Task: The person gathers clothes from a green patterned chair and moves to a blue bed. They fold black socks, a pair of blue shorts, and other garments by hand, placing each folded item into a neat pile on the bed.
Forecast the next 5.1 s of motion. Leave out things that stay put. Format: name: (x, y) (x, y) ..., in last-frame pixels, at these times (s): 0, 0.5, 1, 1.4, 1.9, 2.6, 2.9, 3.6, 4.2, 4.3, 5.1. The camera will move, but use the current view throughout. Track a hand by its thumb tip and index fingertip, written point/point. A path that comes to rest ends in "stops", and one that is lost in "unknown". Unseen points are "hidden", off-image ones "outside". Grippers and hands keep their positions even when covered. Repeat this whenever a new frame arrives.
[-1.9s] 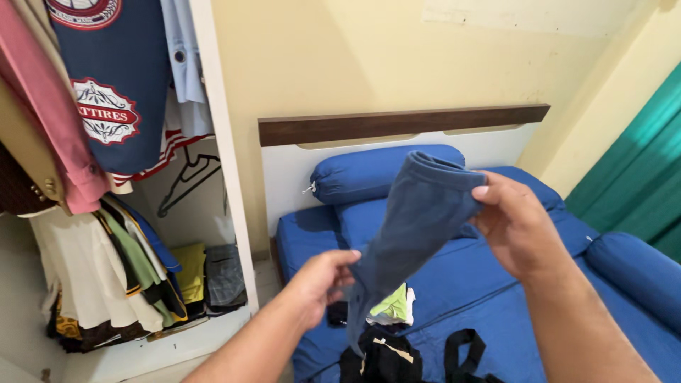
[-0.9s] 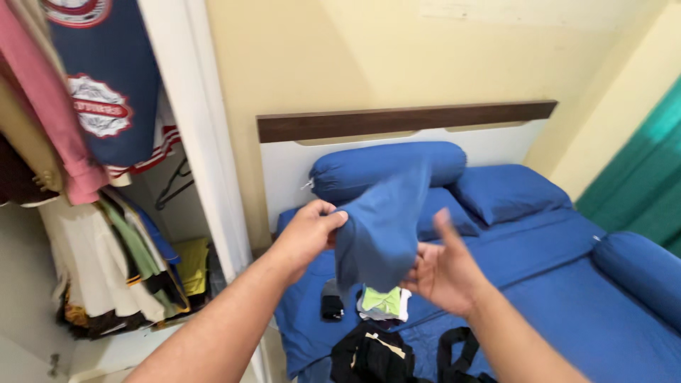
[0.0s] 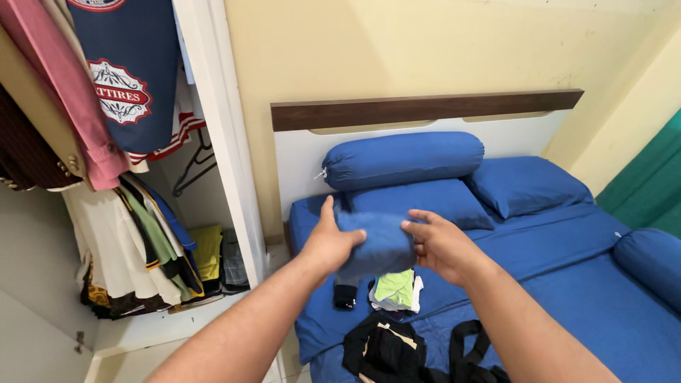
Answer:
blue shorts: (375, 245) (365, 297) (401, 257) (377, 282) (412, 214) (419, 265) (402, 301) (399, 319) (414, 318) (404, 330) (351, 352)
left hand: (367, 234)/(327, 194) (354, 270)/(367, 244) (352, 244)/(357, 213) (402, 240)/(408, 236) (384, 185)/(397, 192) (393, 257)/(394, 237) (391, 283)/(386, 272) (396, 311)/(396, 303) (430, 291)/(432, 291) (414, 296)/(418, 298) (347, 341)/(348, 341)
right hand: (404, 224)/(408, 212) (394, 259)/(392, 252) (410, 230)/(399, 230) (455, 187)/(407, 198) (481, 192)/(414, 203) (424, 239)/(441, 221) (415, 292)/(406, 272) (416, 320)/(408, 301) (448, 309)/(427, 299) (443, 333)/(428, 321) (391, 368)/(394, 332)

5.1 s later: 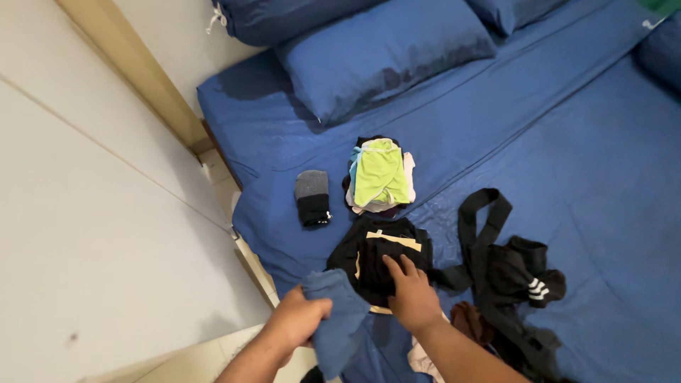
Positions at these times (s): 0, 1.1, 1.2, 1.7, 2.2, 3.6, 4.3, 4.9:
blue shorts: (336, 317) (392, 262) stops
small folded black garment: (383, 262) (445, 210) stops
plain black sock: (527, 253) (527, 253) (527, 253) (534, 251) (573, 281) (445, 322) (430, 279) (414, 287)
black sock with white stripes: (532, 285) (532, 285) (532, 285) (565, 281) (575, 319) (523, 296) stops
long black strap: (477, 218) (477, 218) (477, 218) (477, 218) (486, 202) stops
left hand: (326, 307)/(329, 296) (377, 294)/(378, 295) (373, 291)/(371, 293) (362, 291)/(345, 287) (379, 295)/(362, 286) (435, 310)/(444, 270) (422, 276)/(418, 267) (406, 279)/(407, 267)
right hand: (391, 301)/(386, 256) (481, 261)/(476, 240) (476, 287)/(473, 257) (509, 285)/(517, 256) (593, 290)/(591, 287) (513, 282)/(509, 272) (450, 268)/(434, 269) (421, 298)/(429, 283)

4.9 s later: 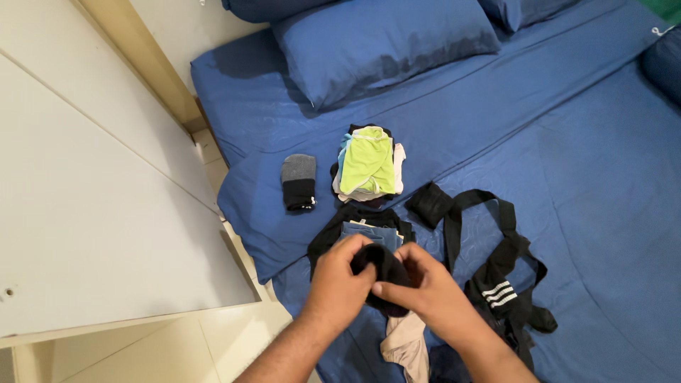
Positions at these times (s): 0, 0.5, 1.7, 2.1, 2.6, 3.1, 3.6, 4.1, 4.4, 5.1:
plain black sock: (381, 277) (377, 290) (470, 342) (463, 339) (453, 338) outside outside (454, 332) (500, 338) (473, 289)
black sock with grey logo: hidden hidden outside outside outside (523, 376) (524, 345) (533, 317) (527, 312) hidden
crumpled black sock: hidden hidden (512, 382) outside outside outside outside outside outside hidden
left hand: (370, 266)/(372, 254) (350, 282)/(364, 261) (440, 324)/(445, 315) (434, 326)/(440, 322) (424, 321)/(427, 316) (495, 381)/(477, 334) (482, 360)/(475, 345) (442, 302)/(450, 300) (457, 311)/(456, 291) (377, 301)/(378, 284)
right hand: (385, 287)/(395, 273) (391, 287)/(379, 286) outside/(514, 359) outside/(526, 369) outside/(461, 376) (551, 365)/(512, 356) (562, 327)/(550, 311) (575, 276)/(566, 270) (540, 300)/(555, 272) (517, 269)/(498, 257)

